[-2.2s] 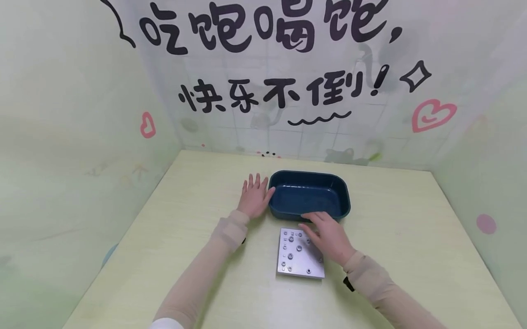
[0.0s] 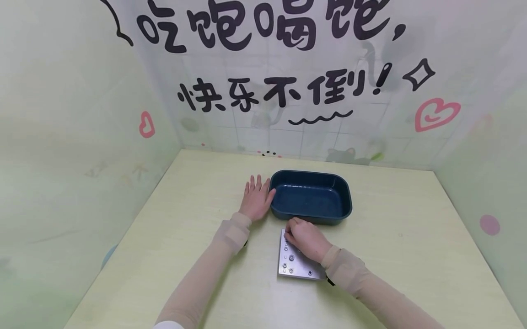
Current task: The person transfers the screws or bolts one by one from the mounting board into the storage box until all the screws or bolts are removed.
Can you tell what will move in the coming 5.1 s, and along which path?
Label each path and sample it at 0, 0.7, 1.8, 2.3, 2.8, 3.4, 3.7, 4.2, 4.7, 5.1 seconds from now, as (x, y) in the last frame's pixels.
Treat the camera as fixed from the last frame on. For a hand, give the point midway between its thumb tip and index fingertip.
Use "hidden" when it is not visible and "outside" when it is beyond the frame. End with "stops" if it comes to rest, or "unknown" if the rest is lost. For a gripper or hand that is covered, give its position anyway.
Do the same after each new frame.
small silver screw: hidden hidden (291, 229) (302, 213) (316, 203) (319, 204) (319, 205) (321, 210) (321, 210) hidden
right hand: (279, 233) (279, 232) (284, 224) (297, 209) (311, 198) (314, 200) (314, 201) (314, 200) (314, 201) (308, 204)

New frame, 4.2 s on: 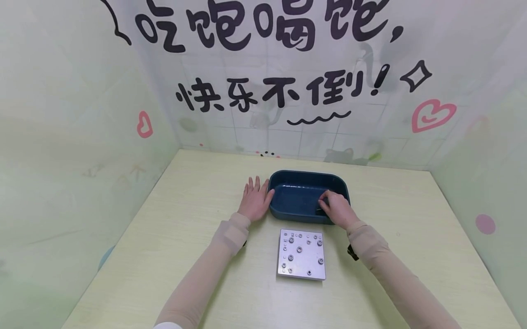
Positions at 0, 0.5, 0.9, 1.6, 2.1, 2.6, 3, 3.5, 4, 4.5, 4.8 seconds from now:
right hand: (312, 201) (313, 201) (307, 204) (300, 215) (293, 227) (294, 232) stops

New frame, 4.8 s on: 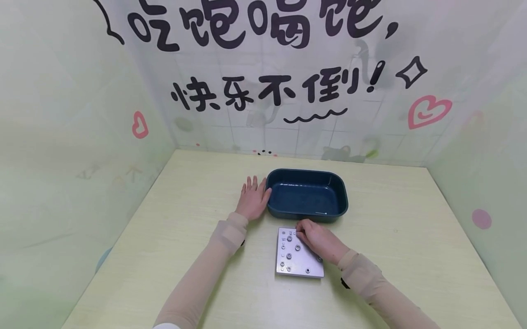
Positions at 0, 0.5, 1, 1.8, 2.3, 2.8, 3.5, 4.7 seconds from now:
small silver screw: (297, 231) (298, 228) (304, 215) (316, 200) (318, 200) (315, 189) stops
right hand: (290, 232) (291, 227) (298, 211) (313, 198) (314, 199) (316, 199) (315, 200) (306, 228)

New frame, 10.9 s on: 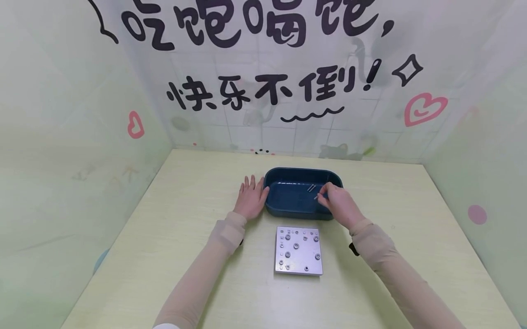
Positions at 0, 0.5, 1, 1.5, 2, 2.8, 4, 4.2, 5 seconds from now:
silver socket-head screw: (316, 197) (317, 199) (318, 204) (319, 207) stops
right hand: (313, 196) (312, 197) (312, 200) (313, 200) (315, 197) (306, 204) (299, 232) (299, 234) (298, 237)

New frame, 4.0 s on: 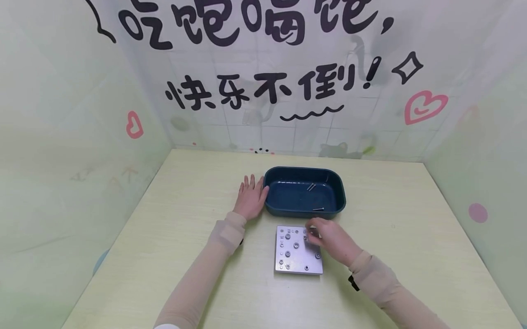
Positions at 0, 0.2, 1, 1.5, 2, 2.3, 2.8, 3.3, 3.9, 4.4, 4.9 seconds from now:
silver socket-head bolt: (305, 238) (305, 238) (305, 236) (306, 236) (305, 235) (305, 235) (305, 235) (306, 235) (305, 233) (306, 226) (313, 206)
right hand: (299, 232) (299, 233) (298, 236) (298, 237) (299, 236) (300, 235) (299, 236) (299, 237) (300, 235) (299, 225) (307, 205)

